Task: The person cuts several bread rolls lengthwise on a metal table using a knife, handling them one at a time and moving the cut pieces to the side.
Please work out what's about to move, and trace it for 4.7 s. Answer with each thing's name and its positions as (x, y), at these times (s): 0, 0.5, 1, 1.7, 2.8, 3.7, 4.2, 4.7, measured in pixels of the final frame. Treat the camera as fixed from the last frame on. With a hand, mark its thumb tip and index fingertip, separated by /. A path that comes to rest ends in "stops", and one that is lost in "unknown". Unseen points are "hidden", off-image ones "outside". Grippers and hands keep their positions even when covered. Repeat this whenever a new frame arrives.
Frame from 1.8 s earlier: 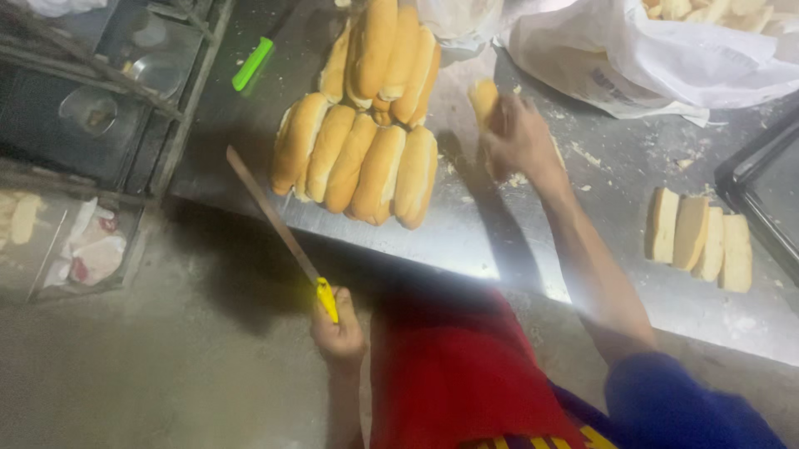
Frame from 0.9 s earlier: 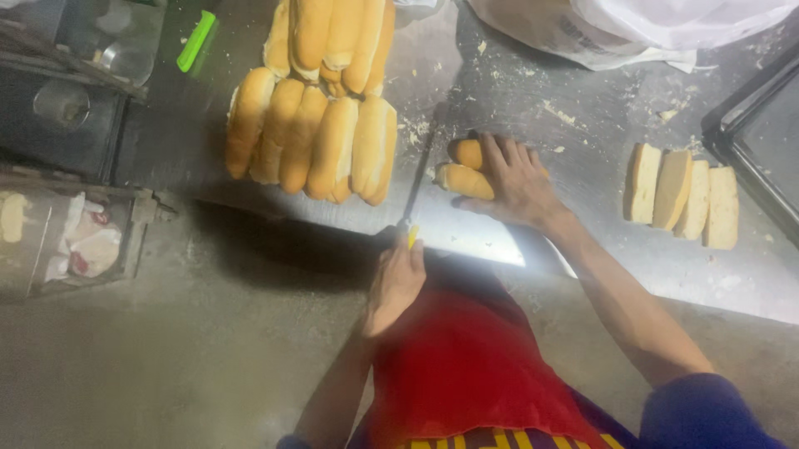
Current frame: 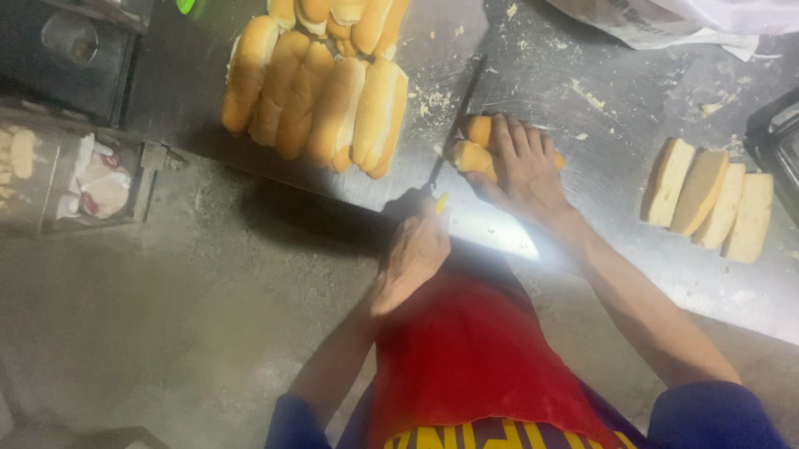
long knife with yellow handle: (459, 147) (458, 159) (449, 188) (418, 170) (438, 182) (438, 180) (459, 164) (453, 183)
golden bread roll: (512, 140) (510, 148) (511, 146) (502, 144) (489, 164) (504, 163) (496, 165) (495, 168)
golden bread roll: (494, 166) (491, 174) (492, 171) (525, 173) (506, 140) (509, 137) (516, 145) (515, 151)
left hand: (447, 209)/(434, 210) (439, 230)/(439, 233) (432, 249)/(413, 239) (410, 218)/(400, 223) (431, 225)/(420, 228) (434, 221)/(421, 225) (443, 222)/(435, 215) (430, 246)/(418, 236)
right hand: (471, 175)/(502, 115) (465, 178)/(495, 124) (464, 168)/(501, 116) (517, 192)/(474, 151) (480, 193)/(489, 112) (489, 175)/(513, 129) (471, 177)/(498, 118) (468, 176)/(495, 123)

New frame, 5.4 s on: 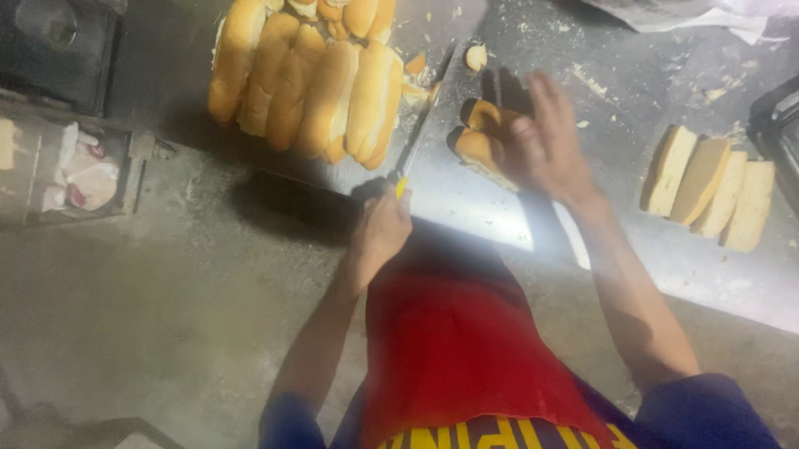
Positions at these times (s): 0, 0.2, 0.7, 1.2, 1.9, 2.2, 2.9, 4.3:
long knife with yellow handle: (421, 135) (418, 139) (437, 130) (428, 146) (464, 141) (463, 182) (459, 188) (434, 153)
golden bread roll: (493, 160) (493, 160) (525, 150) (518, 136) (467, 138) (466, 133) (455, 130) (499, 142)
left hand: (409, 191)/(401, 193) (414, 185)/(403, 187) (425, 196)/(416, 195) (428, 203)/(415, 206) (450, 202)/(442, 199) (446, 242)/(443, 256) (443, 247)/(447, 239) (431, 203)/(417, 195)
right hand: (521, 122)/(536, 75) (601, 94)/(610, 62) (558, 153)/(587, 91) (512, 165)/(493, 146) (477, 134)/(488, 94) (486, 135)/(496, 93) (483, 130)/(496, 87) (479, 122)/(522, 86)

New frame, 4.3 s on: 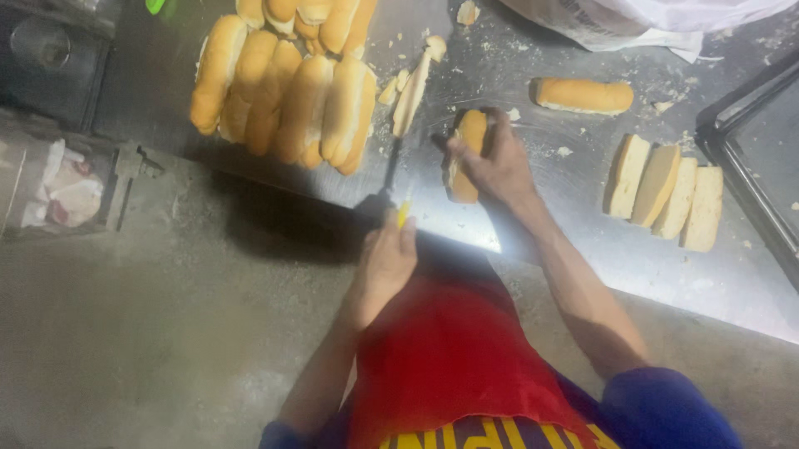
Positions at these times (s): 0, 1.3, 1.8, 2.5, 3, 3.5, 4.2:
long knife with yellow handle: (409, 168) (438, 180) (440, 201) (398, 183) (441, 162) (439, 154) (434, 154)
golden bread roll: (468, 156) (442, 156) (446, 154) (473, 148) (448, 151) (442, 147) (434, 144)
left hand: (409, 216)/(394, 209) (431, 244)/(424, 238) (429, 274)/(425, 282) (400, 232)/(393, 221) (442, 225)/(433, 220) (439, 220)/(431, 216) (436, 212)/(424, 210)
right hand: (450, 139)/(487, 106) (444, 142)/(453, 109) (448, 139)/(458, 108) (463, 168)/(485, 134) (462, 129)/(468, 99) (448, 125)/(449, 100) (438, 124)/(443, 94)

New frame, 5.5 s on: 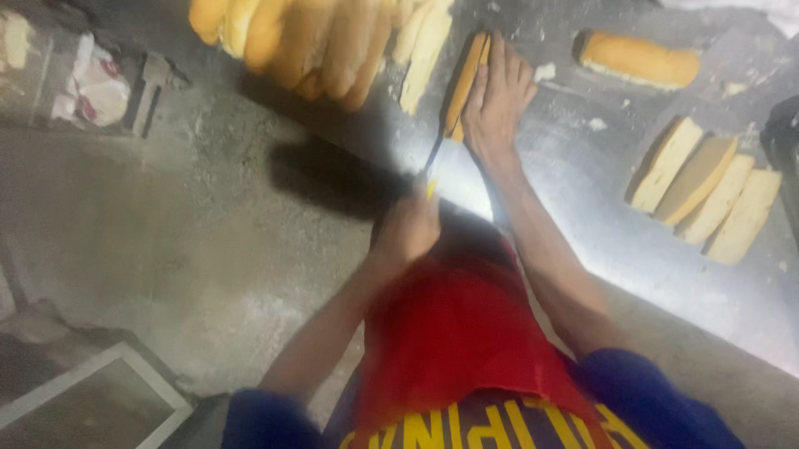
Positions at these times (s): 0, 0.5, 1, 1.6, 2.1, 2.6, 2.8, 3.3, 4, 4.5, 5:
long knife with yellow handle: (451, 132) (462, 113) (465, 111) (347, 186) (414, 122) (420, 114) (421, 113) (464, 131) (465, 152) (486, 145) (476, 175)
golden bread roll: (472, 87) (473, 91) (481, 78) (492, 88) (526, 100) (517, 93) (548, 117) (777, 203) stops
golden bread roll: (639, 60) (639, 60) (639, 60) (639, 60) (639, 60) (639, 60) (639, 60) (649, 98) (523, 149) (495, 144) (494, 140)
left hand: (435, 206)/(425, 196) (446, 173)/(433, 175) (447, 171)/(434, 172) (359, 267)/(357, 270) (403, 198)/(389, 205) (412, 196)/(404, 190) (417, 197)/(407, 189) (440, 202)/(427, 205) (450, 212)/(439, 197) (464, 214)/(459, 225) (458, 236)/(451, 220)
right hand: (483, 67)/(496, 36) (487, 70)/(501, 39) (462, 85)/(479, 38) (506, 97)/(545, 60) (541, 128)/(560, 108) (483, 119)/(554, 63) (517, 147)/(578, 87) (616, 143)/(673, 85) (533, 148)/(563, 102) (501, 134)/(519, 91) (501, 132)/(519, 88)

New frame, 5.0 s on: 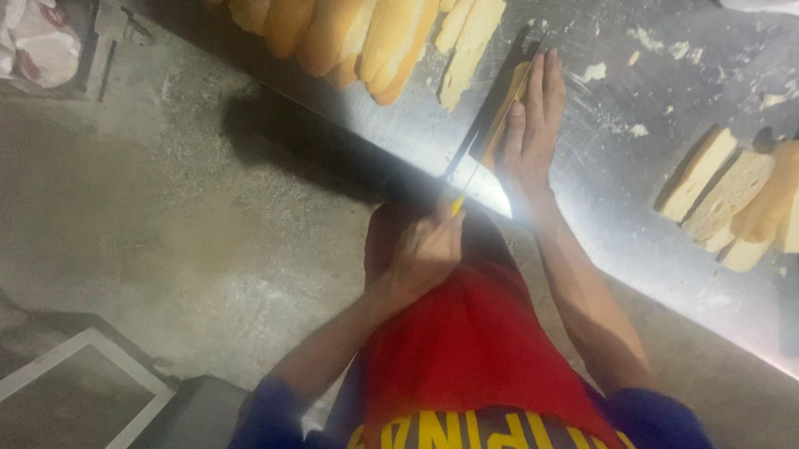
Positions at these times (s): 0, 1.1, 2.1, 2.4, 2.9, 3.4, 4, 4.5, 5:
long knife with yellow handle: (483, 152) (476, 165) (523, 94) (524, 90) (491, 153) (507, 122) (466, 100) (529, 102) (522, 107)
golden bread roll: (512, 116) (518, 111) (535, 107) (529, 101) (533, 96) (527, 99) (554, 103) (539, 102) (536, 78)
left hand: (461, 217)/(454, 200) (445, 234)/(437, 227) (497, 165)/(483, 162) (493, 168)/(482, 166) (464, 220)/(462, 211) (453, 219)/(445, 227) (444, 161)/(431, 158) (494, 179)/(481, 168) (487, 185)/(478, 167)
right hand: (519, 107)/(540, 57) (526, 100)/(551, 53) (559, 88)/(584, 44) (543, 85)/(562, 45) (543, 81)/(563, 38) (543, 83)/(559, 43) (563, 141)/(547, 85) (587, 84)/(611, 55) (565, 53)/(575, 20)

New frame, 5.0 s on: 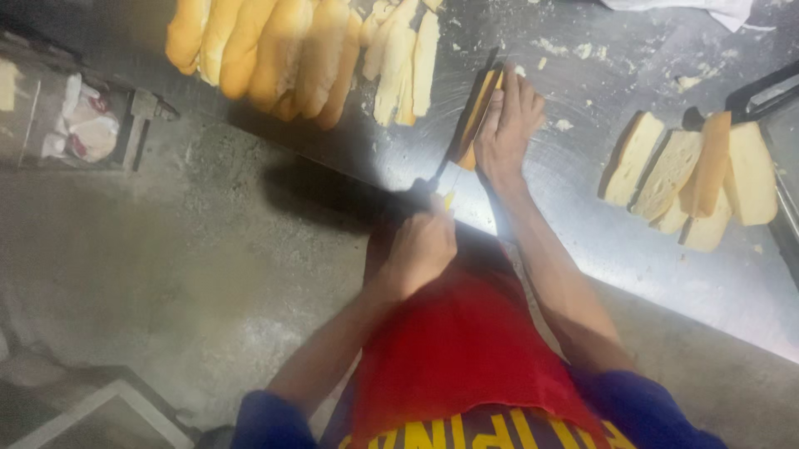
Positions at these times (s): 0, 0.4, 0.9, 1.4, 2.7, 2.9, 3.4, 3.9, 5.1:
long knife with yellow handle: (469, 145) (474, 142) (477, 151) (474, 164) (370, 179) (417, 154) (412, 124) (274, 142) (294, 105)
golden bread roll: (482, 118) (482, 122) (489, 123) (494, 123) (511, 119) (546, 130) (706, 177) (685, 170) (685, 170)
golden bread roll: (323, 61) (323, 61) (323, 61) (323, 61) (323, 61) (323, 61) (323, 61) (351, 72) (559, 133)
golden bread roll: (342, 74) (342, 74) (342, 74) (342, 74) (342, 74) (342, 74) (342, 74) (342, 74) (398, 106)
left hand: (449, 216)/(441, 202) (451, 219)/(442, 213) (453, 218)/(444, 212) (449, 227)/(441, 208) (370, 255)/(369, 249) (407, 223)/(398, 221) (404, 194)/(392, 195) (315, 224)/(319, 227) (340, 202)/(335, 195)
right hand: (498, 95)/(507, 67) (499, 97)/(509, 71) (509, 100)/(517, 75) (513, 101)/(526, 76) (556, 118)/(592, 90) (500, 137)/(594, 106) (652, 162)/(744, 143) (334, 81)/(383, 5) (389, 128)/(432, 34)

